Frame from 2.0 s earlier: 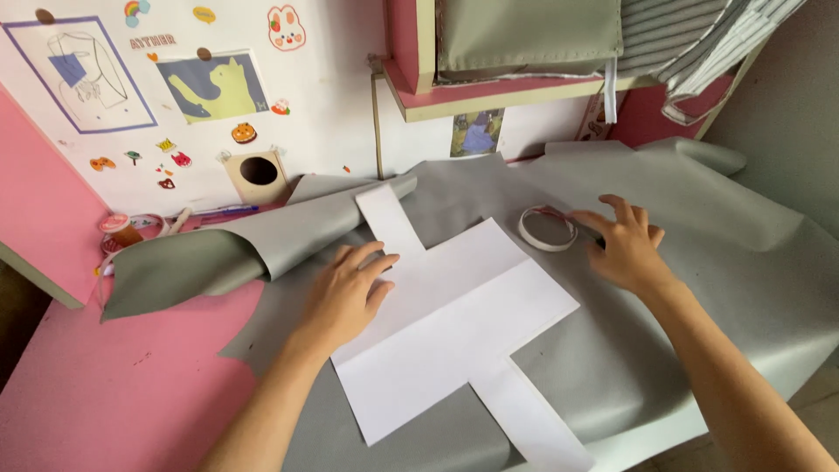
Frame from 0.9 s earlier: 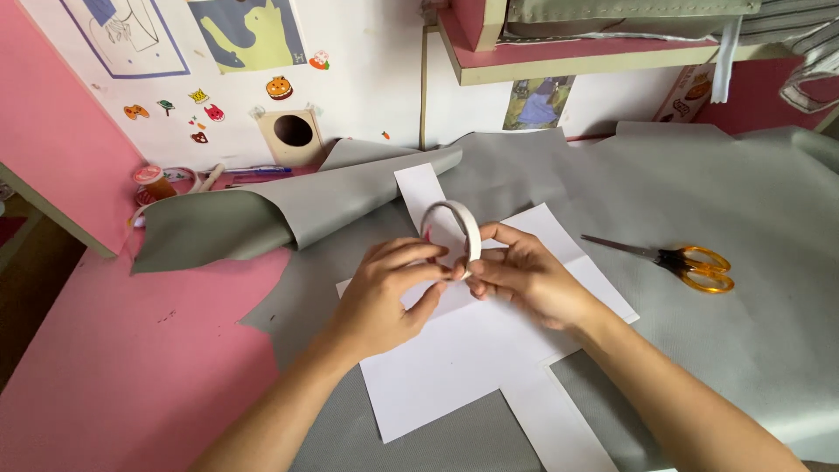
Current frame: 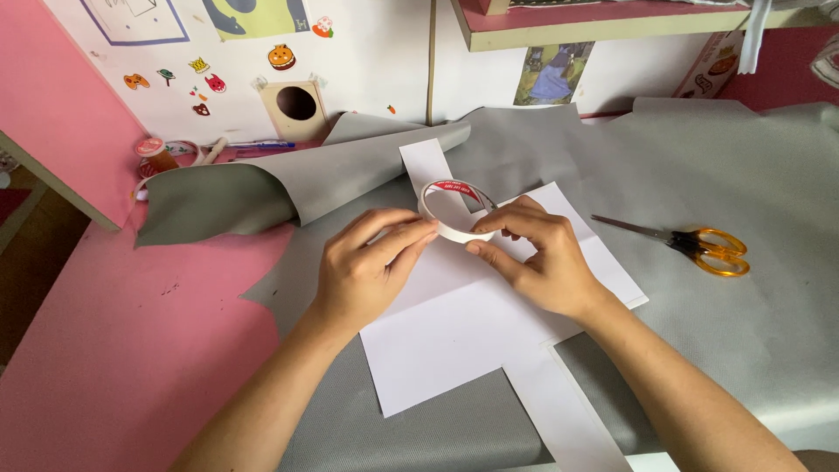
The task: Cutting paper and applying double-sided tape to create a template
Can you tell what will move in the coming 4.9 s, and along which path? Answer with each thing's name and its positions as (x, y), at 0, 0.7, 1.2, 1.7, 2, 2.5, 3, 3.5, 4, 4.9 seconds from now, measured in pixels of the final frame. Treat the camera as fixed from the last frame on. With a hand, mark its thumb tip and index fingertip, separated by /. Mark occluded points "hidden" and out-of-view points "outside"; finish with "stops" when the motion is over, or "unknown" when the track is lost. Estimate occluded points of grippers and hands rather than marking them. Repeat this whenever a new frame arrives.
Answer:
roll of white double-sided tape: (458, 211) (498, 270) (526, 320) (525, 317) (525, 315) (529, 238) (509, 139) (469, 171) (465, 231) (472, 263)
orange-handled scissors: (683, 241) (683, 241) (683, 241) (683, 241) (683, 241) (683, 241) (683, 241) (683, 241) (681, 244) (600, 266)
strip of white tape: hidden (436, 319) (447, 386) (447, 386) (448, 380) (457, 321) (441, 71) (474, 98) (453, 157) (485, 182)
left hand: (425, 231)/(435, 229) (374, 340)/(382, 337) (371, 411)/(373, 400) (368, 419)/(373, 407) (377, 420)/(381, 405) outside/(403, 456) (486, 243)/(463, 163) (496, 221)/(491, 200) (458, 226)/(453, 216) (474, 248)/(472, 232)
right hand: (471, 244)/(469, 234) (515, 308)/(503, 298) (530, 369)/(526, 357) (526, 370)/(522, 354) (525, 363)/(520, 349) (541, 289)/(543, 297) (510, 213)/(509, 211) (490, 212)/(481, 202) (729, 266)/(695, 263) (626, 304)/(585, 258)

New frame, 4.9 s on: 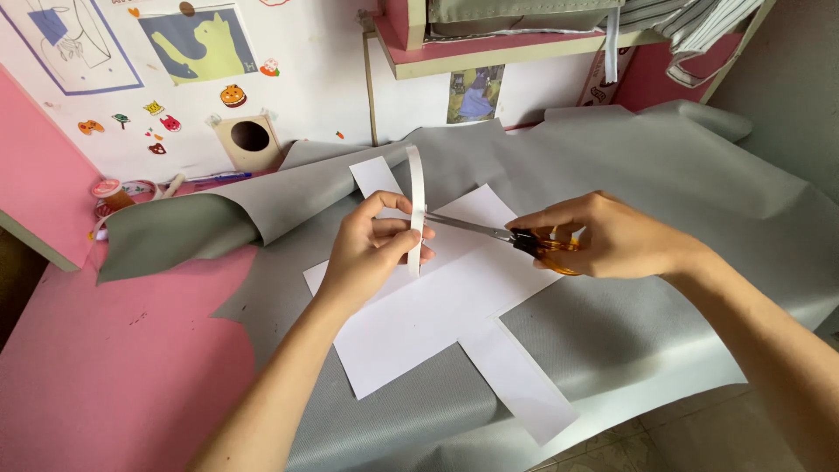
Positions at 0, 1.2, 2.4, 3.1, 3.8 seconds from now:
roll of white double-sided tape: (416, 246) (422, 254) (495, 227) (646, 193) (646, 193)
orange-handled scissors: (522, 239) (502, 239) (532, 200) (474, 202) (409, 232)
strip of white tape: (417, 177) (430, 184) (401, 180) (311, 149) (271, 165)
left hand: (415, 233)/(411, 219) (426, 246)/(426, 223) (398, 203)/(403, 208) (360, 200)/(342, 180) (365, 215)/(304, 187)
right hand: (541, 263)/(507, 232) (517, 260)/(483, 232) (518, 223)/(521, 183) (484, 214)/(471, 182) (425, 241)/(401, 204)

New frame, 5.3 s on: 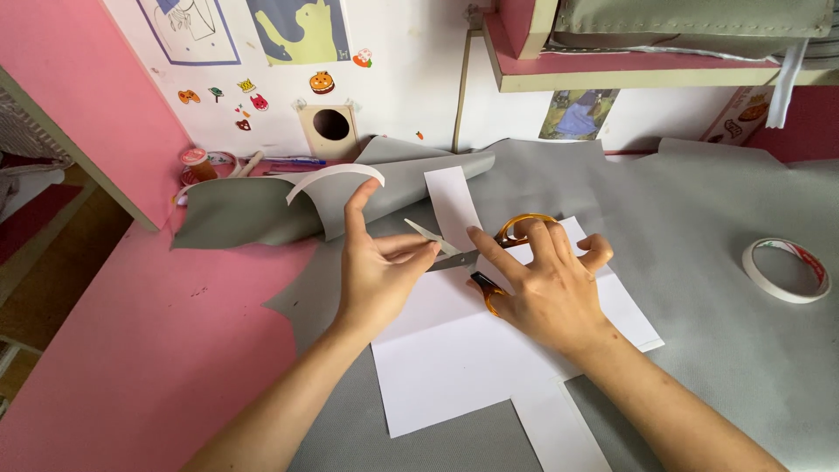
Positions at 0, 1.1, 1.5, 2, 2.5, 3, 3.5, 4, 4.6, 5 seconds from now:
orange-handled scissors: (482, 261) (482, 263) (482, 263) (520, 238) (530, 245) (520, 253) (515, 256) (545, 228) (468, 283) (466, 285)
strip of white tape: (336, 170) (342, 167) (330, 164) (363, 164) (489, 238) (474, 247) (471, 243) (483, 238) (400, 193) (408, 197)
left hand: (434, 248)/(375, 185) (424, 247)/(382, 186) (429, 245)/(377, 178) (393, 207)/(382, 197) (479, 274)/(481, 269) (455, 248)/(461, 251) (462, 263)/(462, 262) (473, 274)/(473, 275) (416, 219)/(408, 211) (422, 224)/(413, 216)
right hand: (492, 285)/(476, 235) (497, 285)/(478, 238) (497, 286)/(481, 238) (506, 254)/(515, 246) (484, 267)/(499, 237) (482, 281)/(483, 247) (484, 285)/(480, 257) (528, 220)/(502, 222) (451, 319)/(439, 274) (456, 320)/(434, 277)

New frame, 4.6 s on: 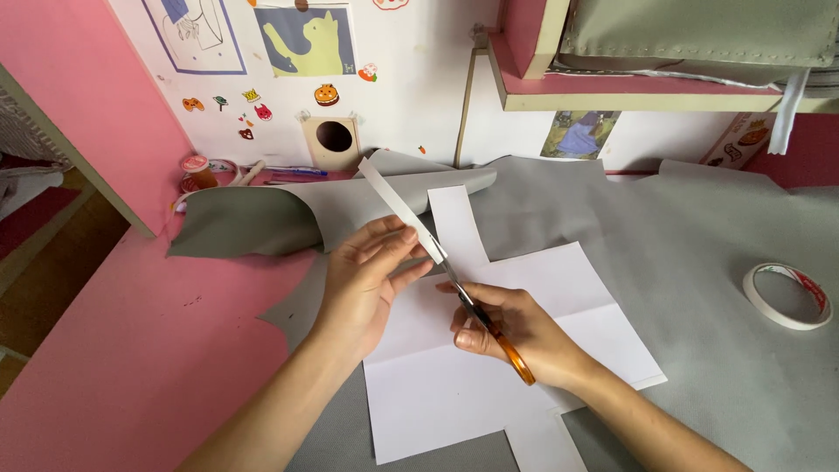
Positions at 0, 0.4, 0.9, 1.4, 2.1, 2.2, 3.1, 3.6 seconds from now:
right hand: (448, 339)/(438, 291) (454, 340)/(432, 294) (455, 340)/(434, 295) (447, 338)/(439, 309) (441, 338)/(446, 318) (441, 337)/(445, 316) (442, 340)/(452, 327) (441, 347)/(452, 329)

